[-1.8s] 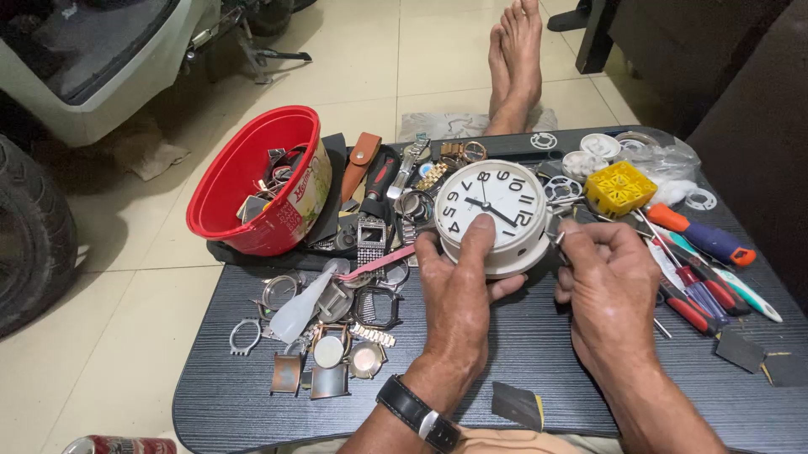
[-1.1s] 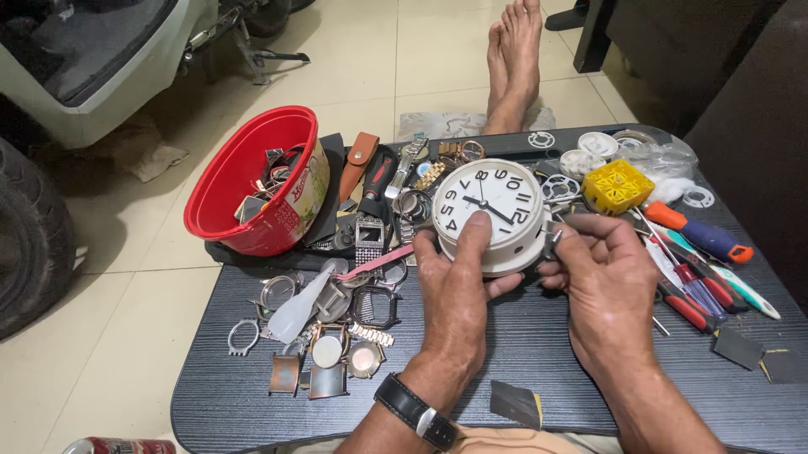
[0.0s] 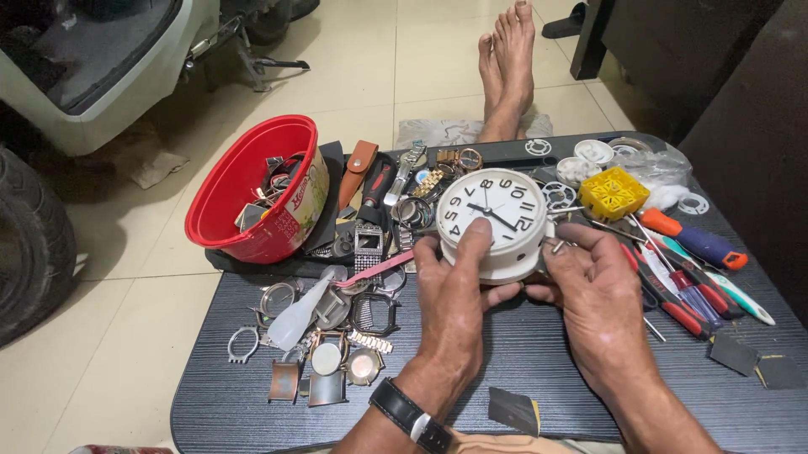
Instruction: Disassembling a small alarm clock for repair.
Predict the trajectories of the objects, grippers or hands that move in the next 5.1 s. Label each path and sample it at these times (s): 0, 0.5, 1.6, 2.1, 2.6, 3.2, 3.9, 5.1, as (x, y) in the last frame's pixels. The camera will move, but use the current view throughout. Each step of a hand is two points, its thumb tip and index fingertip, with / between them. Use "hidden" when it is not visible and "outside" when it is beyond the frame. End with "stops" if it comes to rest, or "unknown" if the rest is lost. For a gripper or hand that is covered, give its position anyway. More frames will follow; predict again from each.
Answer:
white round alarm clock: (494, 222) (504, 216) (519, 226) (518, 232) (509, 224) (511, 220) (513, 219) (520, 227)
left hand: (478, 229)/(456, 227) (488, 236)/(439, 221) (509, 255)/(476, 225) (513, 252)/(470, 206) (498, 236)/(475, 213) (484, 228)/(474, 218) (489, 233)/(479, 235) (493, 231)/(484, 233)
right hand: (552, 249)/(558, 231) (561, 250)/(562, 241) (588, 203)/(550, 200) (587, 207)/(543, 198) (580, 229)/(544, 221) (571, 233)/(543, 231) (569, 233)/(544, 227) (598, 223)/(560, 222)

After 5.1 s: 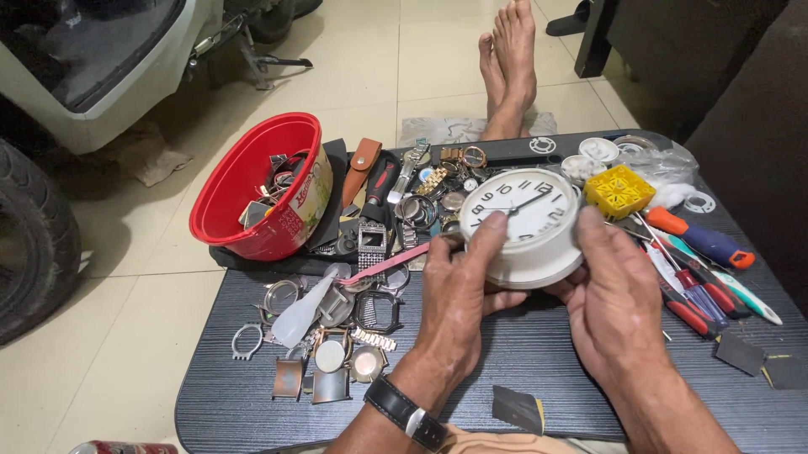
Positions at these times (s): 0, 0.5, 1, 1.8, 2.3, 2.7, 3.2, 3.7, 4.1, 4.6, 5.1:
small dark sandpaper piece: hidden (540, 241) (574, 211) hidden hidden hidden hidden (551, 226) hidden hidden hidden
left hand: (495, 227)/(485, 231) (484, 227)/(488, 218) (494, 230)/(480, 222) (495, 232)/(473, 219) (488, 228)/(479, 222) (494, 233)/(475, 224) (484, 228)/(480, 222) (485, 228)/(478, 221) (492, 237)/(482, 223) (490, 238)/(495, 234) (474, 227)/(472, 222)
right hand: (599, 220)/(562, 219) (552, 245)/(593, 196) (574, 224)/(572, 204) (584, 220)/(582, 191) (585, 212)/(585, 186) (579, 218)/(569, 197) (572, 229)/(570, 209) (551, 233)/(570, 205) (595, 211)/(581, 209) (598, 206)/(575, 200) (584, 239)/(560, 214)

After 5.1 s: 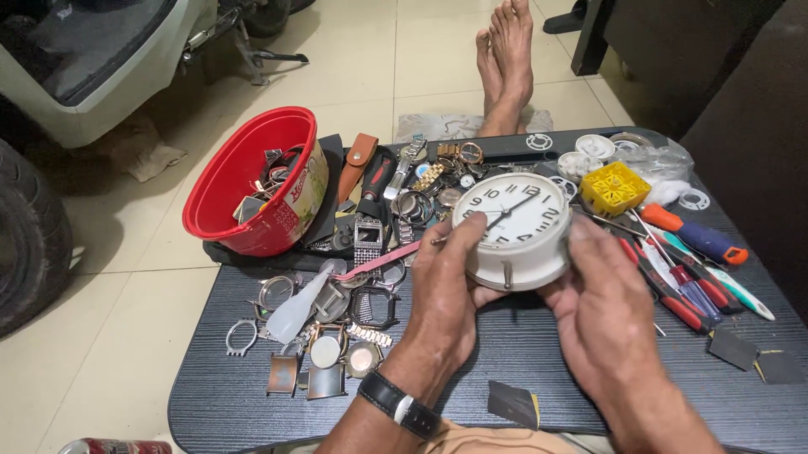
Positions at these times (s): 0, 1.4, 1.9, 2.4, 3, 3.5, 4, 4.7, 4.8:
white round alarm clock: (513, 227) (501, 217) (515, 226) (504, 217) (503, 221) (501, 219) (499, 221) (503, 228) (489, 219)
small dark sandpaper piece: hidden (555, 214) hidden hidden hidden hidden hidden hidden (544, 228)
left hand: (472, 222)/(470, 218) (485, 225)/(478, 213) (503, 239)/(463, 212) (487, 227)/(460, 225) (498, 238)/(468, 210) (496, 237)/(463, 207) (489, 232)/(462, 221) (492, 237)/(471, 212) (479, 226)/(460, 208)
right hand: (582, 235)/(558, 210) (562, 221)/(554, 189) (584, 203)/(560, 188) (571, 222)/(562, 198) (573, 227)/(574, 210) (575, 216)/(557, 208) (575, 219)/(568, 210) (568, 221)/(553, 218) (546, 243)/(549, 217)

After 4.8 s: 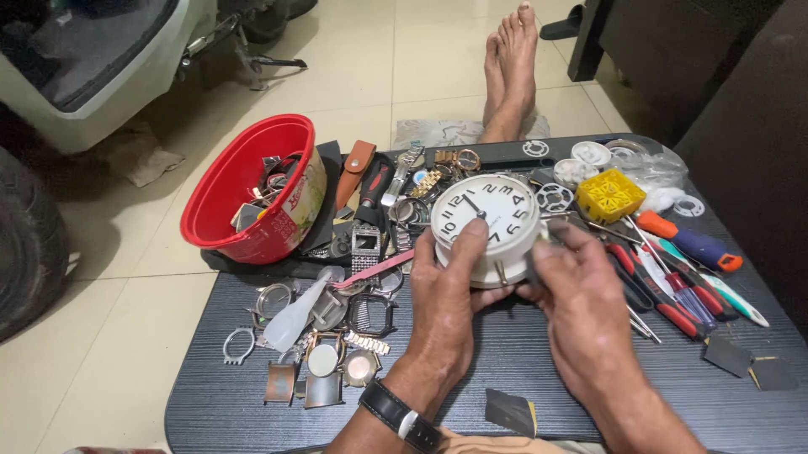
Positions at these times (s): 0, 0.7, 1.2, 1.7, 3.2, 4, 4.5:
small dark sandpaper piece: (542, 235) (536, 228) hidden hidden (523, 243) (536, 247) (544, 249)
left hand: (477, 234)/(458, 216) (467, 231)/(459, 222) (454, 216)/(465, 228) (462, 222)/(463, 231) (456, 229)/(456, 231) (459, 232)/(447, 227) (471, 239)/(449, 227)
right hand: (543, 250)/(546, 224) (549, 232)/(553, 213) (558, 228)/(542, 214) (563, 216)/(555, 222) (529, 243)/(538, 210) (548, 233)/(538, 210) (557, 234)/(552, 220)

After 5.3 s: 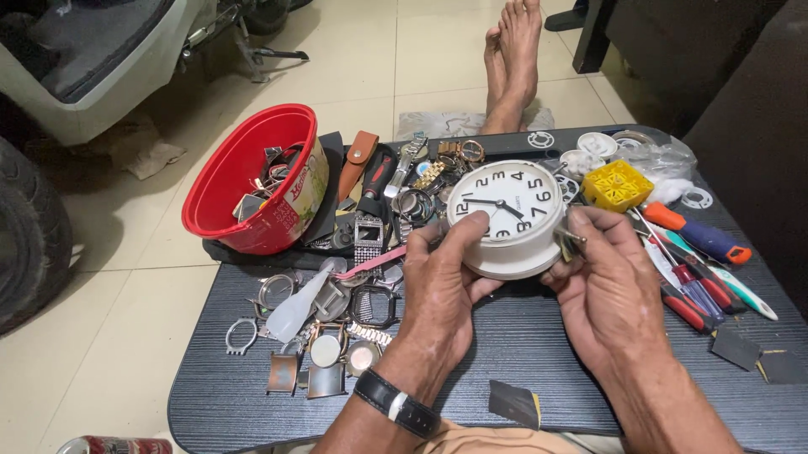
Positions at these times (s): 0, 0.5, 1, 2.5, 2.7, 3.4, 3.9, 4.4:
small dark sandpaper piece: (563, 241) (564, 238) (565, 235) (578, 216) (569, 217) (565, 215) hidden hidden
left hand: (475, 225)/(456, 220) (509, 244)/(498, 215) (497, 239)/(470, 213) (498, 230)/(458, 211) (493, 230)/(452, 210) (494, 232)/(459, 212) (488, 229)/(464, 210) (491, 231)/(456, 213)
right hand: (584, 216)/(571, 208) (594, 223)/(588, 209) (577, 228)/(578, 229) (581, 222)/(592, 208) (563, 230)/(574, 211) (566, 222)/(592, 193) (567, 224)/(559, 206) (566, 227)/(566, 220)

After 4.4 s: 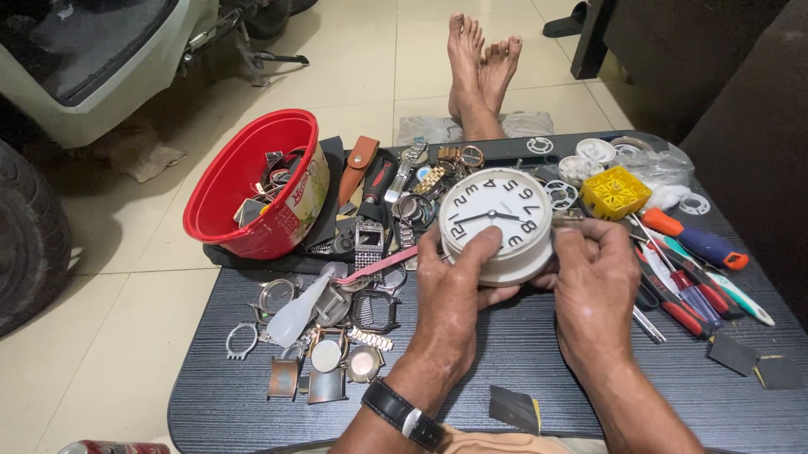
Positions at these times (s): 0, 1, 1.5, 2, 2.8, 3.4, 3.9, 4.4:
left hand: (490, 238)/(455, 219) (491, 238)/(454, 216) (489, 234)/(456, 213) (493, 220)/(448, 223) (489, 237)/(458, 216) (493, 236)/(465, 216) (498, 227)/(458, 227) (498, 236)/(463, 208)
right hand: (564, 233)/(565, 227) (562, 231)/(568, 221) (562, 229)/(569, 218) (556, 218)/(554, 212) (560, 222)/(566, 212) (575, 207)/(555, 210) (595, 207)/(593, 207) (569, 226)/(567, 221)

